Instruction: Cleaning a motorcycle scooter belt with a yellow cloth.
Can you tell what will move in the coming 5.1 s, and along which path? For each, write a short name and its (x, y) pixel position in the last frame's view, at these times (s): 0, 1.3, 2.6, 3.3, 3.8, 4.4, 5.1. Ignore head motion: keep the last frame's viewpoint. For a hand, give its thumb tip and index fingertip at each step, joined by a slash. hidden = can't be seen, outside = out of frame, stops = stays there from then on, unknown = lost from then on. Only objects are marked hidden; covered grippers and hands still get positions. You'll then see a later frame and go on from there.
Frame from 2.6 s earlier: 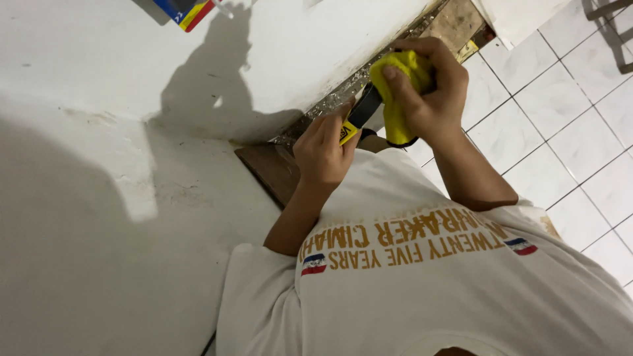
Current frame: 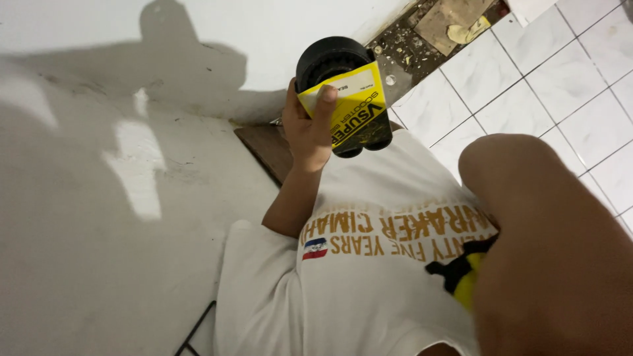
black scooter belt in yellow sleeve: (343, 99) (362, 108) (363, 92) (395, 135) (398, 135) (398, 128) (382, 107)
yellow cloth: (465, 279) (403, 103) (430, 117) (447, 89) (463, 88) (471, 90) (470, 82)
left hand: (328, 90)/(325, 79) (358, 134)/(362, 99) (383, 133)/(361, 81) (405, 170)/(412, 135) (411, 173)/(417, 138) (403, 166)/(412, 133) (396, 141)/(400, 107)
right hand: (577, 290)/(616, 228) (402, 109)/(412, 71) (418, 125)/(434, 82) (422, 91)/(414, 67) (434, 87)/(434, 70) (441, 94)/(441, 58) (445, 77)/(447, 52)

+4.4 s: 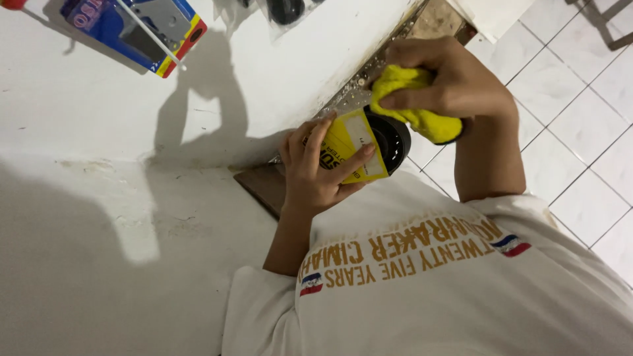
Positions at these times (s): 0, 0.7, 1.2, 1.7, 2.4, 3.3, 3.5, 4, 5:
black scooter belt in yellow sleeve: (359, 144) (342, 128) (329, 119) (336, 124) (338, 126) (349, 135) (337, 133) (361, 155) (340, 140)
yellow cloth: (412, 99) (408, 92) (372, 131) (384, 117) (386, 129) (400, 103) (402, 131) (397, 107) (398, 116)
left hand: (374, 177)/(371, 146) (364, 156)/(356, 125) (353, 150)/(321, 113) (356, 156)/(327, 114) (356, 155)/(331, 115) (367, 167)/(343, 122) (361, 163)/(335, 120) (374, 195)/(364, 150) (356, 180)/(342, 135)
right hand: (387, 107)/(379, 77) (384, 93)/(382, 71) (367, 140)/(370, 103) (381, 128)/(382, 99) (382, 137)/(380, 109) (395, 104)/(400, 75) (400, 136)/(396, 107) (382, 108)/(373, 90) (383, 123)/(384, 100)

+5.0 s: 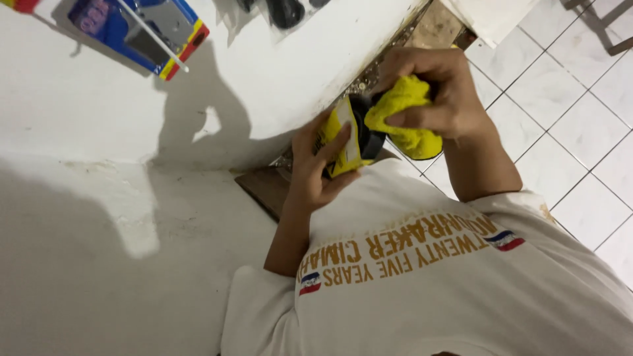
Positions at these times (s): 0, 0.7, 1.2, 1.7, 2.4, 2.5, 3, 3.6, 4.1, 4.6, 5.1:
black scooter belt in yellow sleeve: (348, 136) (362, 144) (347, 127) (342, 124) (338, 123) (345, 130) (358, 140) (366, 162) (341, 132) (343, 140) (346, 136)
yellow cloth: (405, 111) (396, 98) (404, 115) (388, 111) (392, 109) (399, 95) (405, 108) (398, 116) (399, 117) (402, 108) (399, 106)
left hand: (363, 176)/(350, 132) (371, 187)/(363, 137) (368, 165)/(350, 122) (361, 154)/(339, 113) (363, 153)/(336, 111) (370, 164)/(348, 120) (376, 172)/(360, 131) (380, 200)/(373, 155) (365, 166)/(341, 123) (365, 172)/(340, 131) (369, 168)/(345, 126)
right hand: (390, 117)/(392, 94) (386, 90)/(391, 74) (400, 118)/(413, 98) (378, 105)/(396, 87) (391, 98)/(413, 95) (394, 78)/(416, 68) (393, 90)/(407, 81) (374, 101)/(383, 90) (386, 108)/(405, 93) (395, 99)/(414, 80) (392, 93)/(412, 78)

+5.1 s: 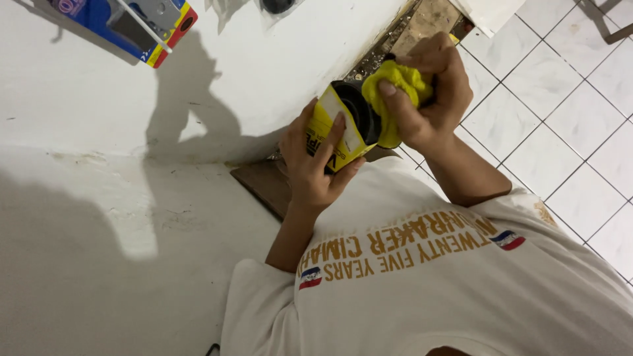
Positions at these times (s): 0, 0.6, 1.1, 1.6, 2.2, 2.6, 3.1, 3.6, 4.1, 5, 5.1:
black scooter belt in yellow sleeve: (341, 127) (344, 132) (369, 159) (347, 155) (384, 184) (379, 183) (343, 140) (315, 109) (338, 122) stops
yellow cloth: (396, 95) (397, 107) (400, 115) (398, 107) (426, 119) (436, 110) (416, 85) (345, 121) (372, 104) (350, 140) (339, 148)
left hand: (364, 160)/(340, 116) (366, 169)/(347, 126) (378, 193)/(372, 149) (301, 148)/(328, 135) (340, 165)/(405, 175) (336, 170)/(403, 173) (302, 140)/(349, 124) (286, 131)/(318, 106) (314, 143)/(335, 126) (310, 147)/(334, 133) (307, 144)/(331, 131)
right hand: (388, 81)/(409, 67) (393, 97)/(409, 83) (380, 101)/(383, 89) (386, 92)/(404, 74) (415, 102)/(415, 85) (426, 91)/(428, 73) (412, 54)/(417, 41) (346, 128)/(366, 113) (372, 102)/(389, 71) (355, 146)/(359, 124) (338, 166)/(334, 158)

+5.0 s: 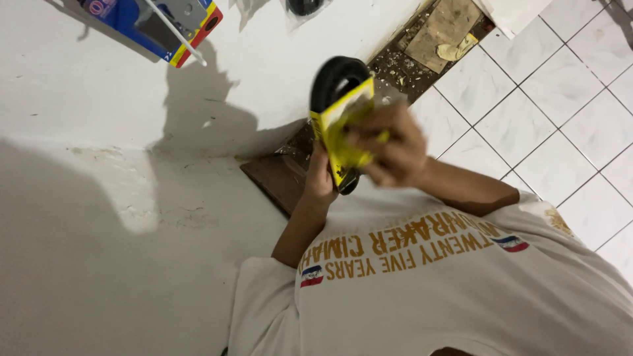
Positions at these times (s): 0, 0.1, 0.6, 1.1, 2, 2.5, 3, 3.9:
black scooter belt in yellow sleeve: (342, 119) (344, 116) (352, 138) (349, 127) (345, 135) (351, 135) (343, 134) (349, 133)
yellow cloth: (354, 140) (343, 148) (366, 106) (358, 136) (373, 107) (376, 119) (386, 100) (394, 93)
left hand: (317, 145)/(341, 131) (314, 142)/(339, 130) (335, 153)/(350, 137) (334, 144)/(351, 131) (327, 148)/(341, 124) (335, 153)/(341, 133) (320, 154)/(342, 128) (327, 151)/(346, 135)
right hand: (359, 146)/(363, 124) (342, 166)/(338, 158) (363, 137)/(371, 106) (364, 143)/(372, 113) (377, 115)/(395, 84) (376, 150)/(386, 121) (385, 105)/(402, 73) (384, 104)/(406, 74)

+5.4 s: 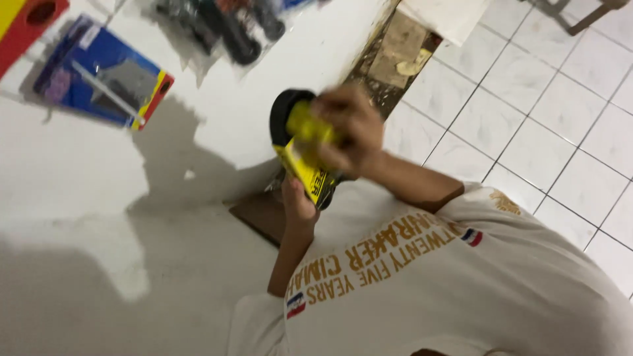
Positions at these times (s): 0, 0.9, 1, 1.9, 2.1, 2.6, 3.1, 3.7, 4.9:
black scooter belt in yellow sleeve: (303, 154) (322, 152) (311, 149) (297, 143) (320, 135) (312, 134) (301, 139) (302, 131) (327, 150)
yellow cloth: (312, 129) (338, 113) (333, 132) (335, 168) (338, 144) (331, 156) (333, 186) (331, 174) (342, 122)
left hand: (293, 180)/(303, 152) (298, 179)/(317, 156) (289, 176)/(306, 153) (270, 164)/(299, 143) (289, 158)/(315, 139) (281, 153)/(307, 136) (272, 158)/(298, 136) (272, 151)/(299, 132) (298, 162)/(323, 149)
right hand: (314, 153)/(315, 126) (335, 115)/(345, 91) (336, 135)/(344, 112) (343, 171)/(334, 150) (350, 163)/(341, 142) (338, 171)/(331, 148) (344, 195)/(329, 180) (339, 185)/(327, 168) (350, 134)/(349, 109)

